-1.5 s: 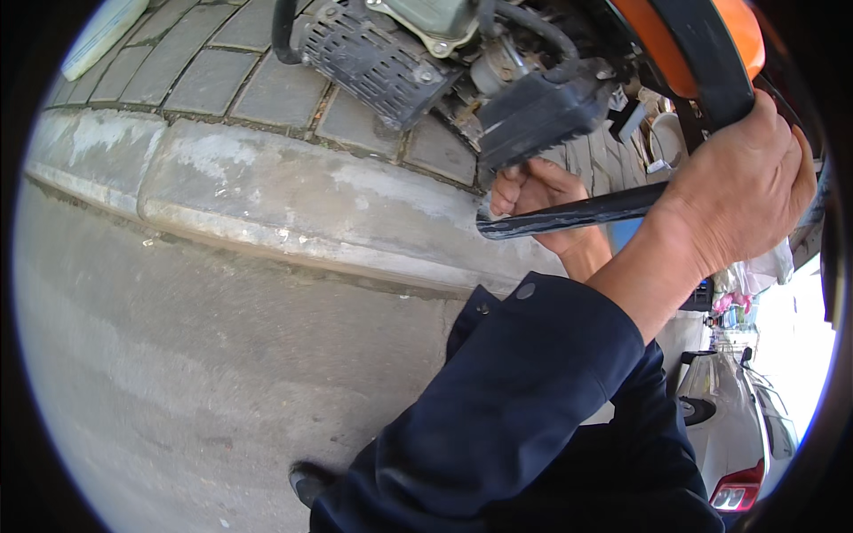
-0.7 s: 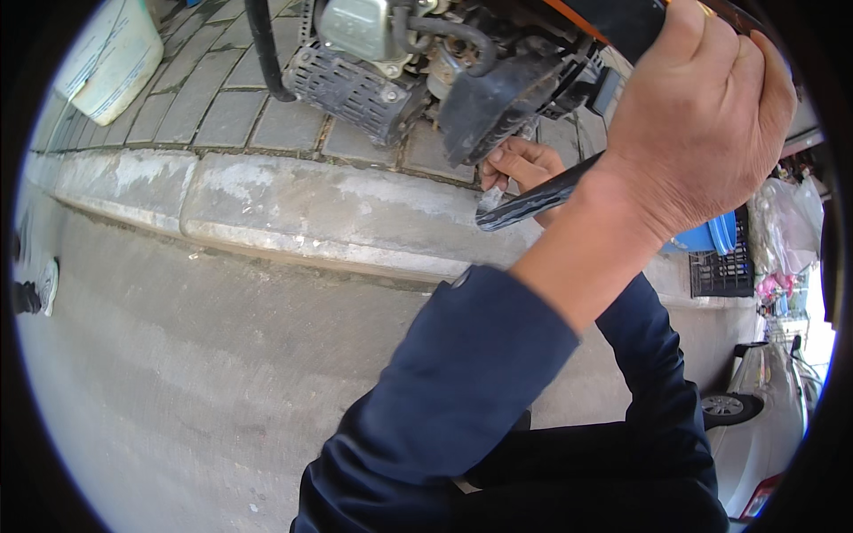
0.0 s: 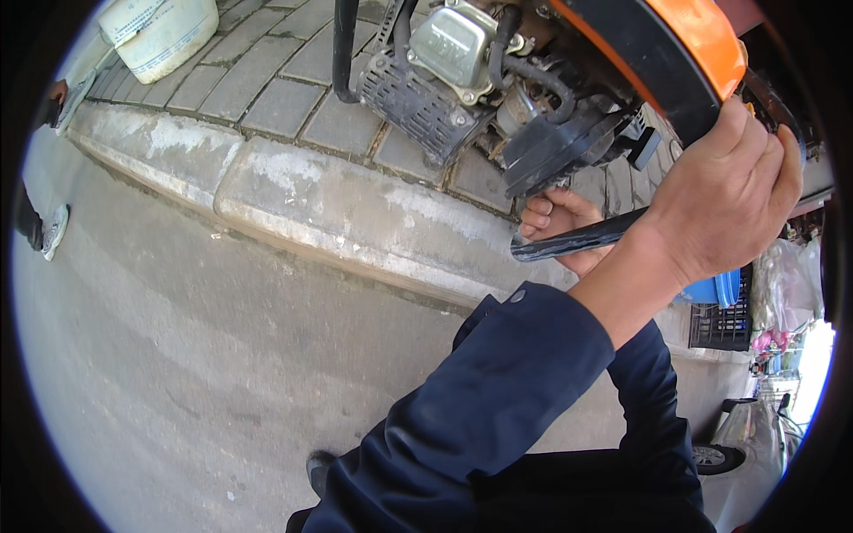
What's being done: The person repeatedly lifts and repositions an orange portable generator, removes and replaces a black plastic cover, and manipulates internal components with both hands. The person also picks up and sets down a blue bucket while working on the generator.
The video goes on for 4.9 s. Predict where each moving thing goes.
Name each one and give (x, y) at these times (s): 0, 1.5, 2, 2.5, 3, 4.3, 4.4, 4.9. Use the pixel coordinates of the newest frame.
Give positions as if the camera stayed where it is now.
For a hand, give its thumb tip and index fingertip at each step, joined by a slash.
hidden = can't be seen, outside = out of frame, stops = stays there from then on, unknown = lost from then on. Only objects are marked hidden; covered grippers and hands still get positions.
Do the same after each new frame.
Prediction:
orange portable generator: (560, 73) (564, 56) (568, 61) (558, 63) (559, 67) (743, 168) (740, 159) (724, 155)
left hand: (778, 185)/(774, 139) (773, 182)/(778, 130) (771, 177)/(780, 136) (770, 185)/(775, 135) (769, 180)/(778, 134) (759, 167)/(758, 104) (756, 160)/(756, 102) (761, 164)/(761, 95)
right hand: (553, 187)/(554, 197) (547, 183)/(538, 190) (552, 183)/(542, 197) (546, 185)/(540, 192) (556, 182)/(547, 196) (525, 174)/(511, 190) (517, 176)/(509, 188) (510, 177)/(506, 187)

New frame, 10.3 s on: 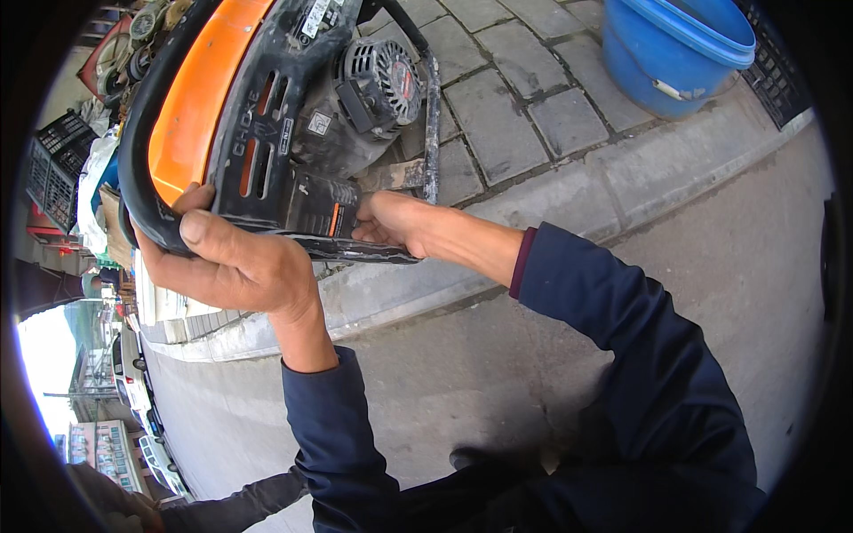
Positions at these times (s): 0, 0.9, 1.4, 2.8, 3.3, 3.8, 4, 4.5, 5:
orange portable generator: (273, 113) (273, 116) (284, 112) (283, 109) (264, 107) (246, 112) (244, 114) (229, 116) (182, 144)
left hand: (187, 215)/(149, 198) (191, 213)/(151, 198) (184, 218)/(149, 205) (185, 217)/(149, 200) (192, 217)/(152, 204) (196, 217)/(161, 201) (199, 215)/(155, 204) (206, 213)/(159, 205) (225, 209)/(175, 200)
right hand: (360, 212)/(355, 224) (362, 220)/(372, 220) (358, 216)/(364, 229) (358, 220)/(361, 234) (358, 225)/(373, 231) (368, 212)/(364, 232) (368, 211)/(364, 225) (365, 217)/(369, 228) (381, 210)/(389, 226)

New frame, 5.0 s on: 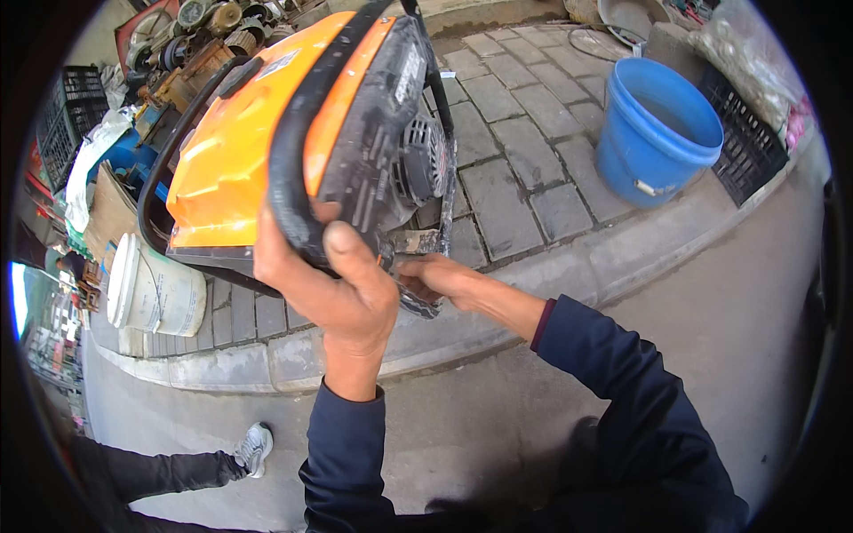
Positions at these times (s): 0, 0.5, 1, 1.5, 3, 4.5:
orange portable generator: (307, 153) (294, 147) (299, 112) (322, 67) (320, 62) (315, 74)
left hand: (336, 228)/(275, 202) (398, 127)/(359, 129) (392, 91)/(368, 111) (374, 113)/(360, 123) (371, 124)/(356, 120) (377, 115)/(364, 118)
right hand: (399, 268)/(404, 284) (540, 148)/(540, 160) (477, 91)/(478, 104) (423, 101)/(416, 112) (380, 97)/(370, 107) (442, 91)/(432, 99)

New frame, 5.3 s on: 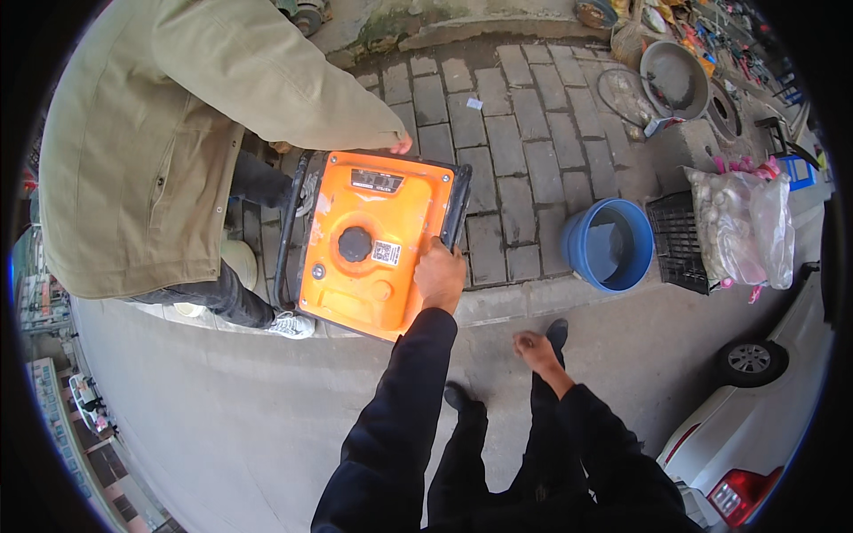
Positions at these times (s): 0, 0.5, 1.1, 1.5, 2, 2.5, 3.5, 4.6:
orange portable generator: (376, 247) (376, 245) (385, 246) (387, 275) stops
left hand: (455, 246)/(439, 250) (453, 251)/(436, 254) (447, 235)/(419, 223) (377, 336)/(380, 330) (395, 295)/(406, 288) (397, 296)/(412, 282) (404, 302)/(424, 284) (403, 303)/(427, 281)
right hand: (517, 339)/(513, 341) (509, 364)/(506, 368) (465, 326)/(466, 325) (426, 299)/(429, 294) (419, 294)/(422, 295) (427, 290)/(424, 292) (435, 282)/(428, 289) (434, 282)/(425, 290)

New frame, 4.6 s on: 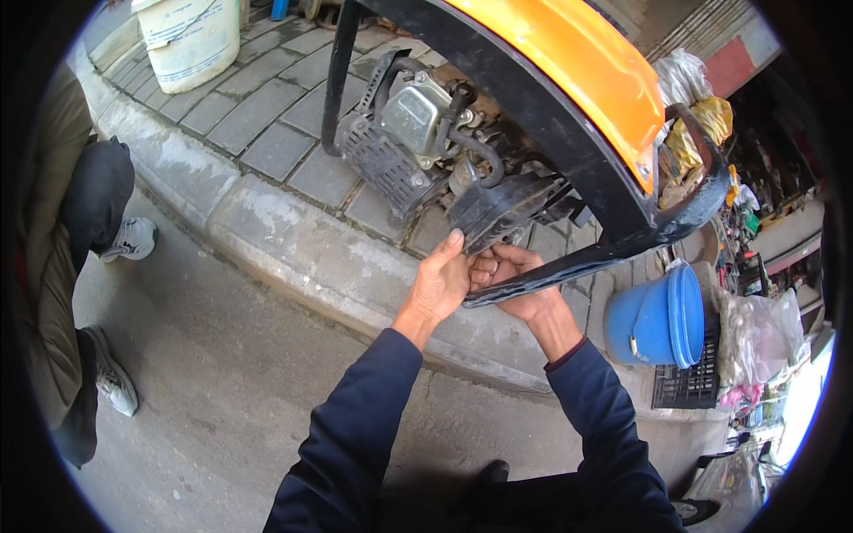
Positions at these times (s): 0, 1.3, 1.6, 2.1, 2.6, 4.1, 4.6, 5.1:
left hand: (451, 228)/(492, 233) (459, 228)/(480, 223) (461, 211)/(470, 223) (491, 188)/(478, 218) (499, 193)/(444, 227) (501, 191)/(445, 224) (509, 194)/(449, 222) (510, 194)/(463, 212)

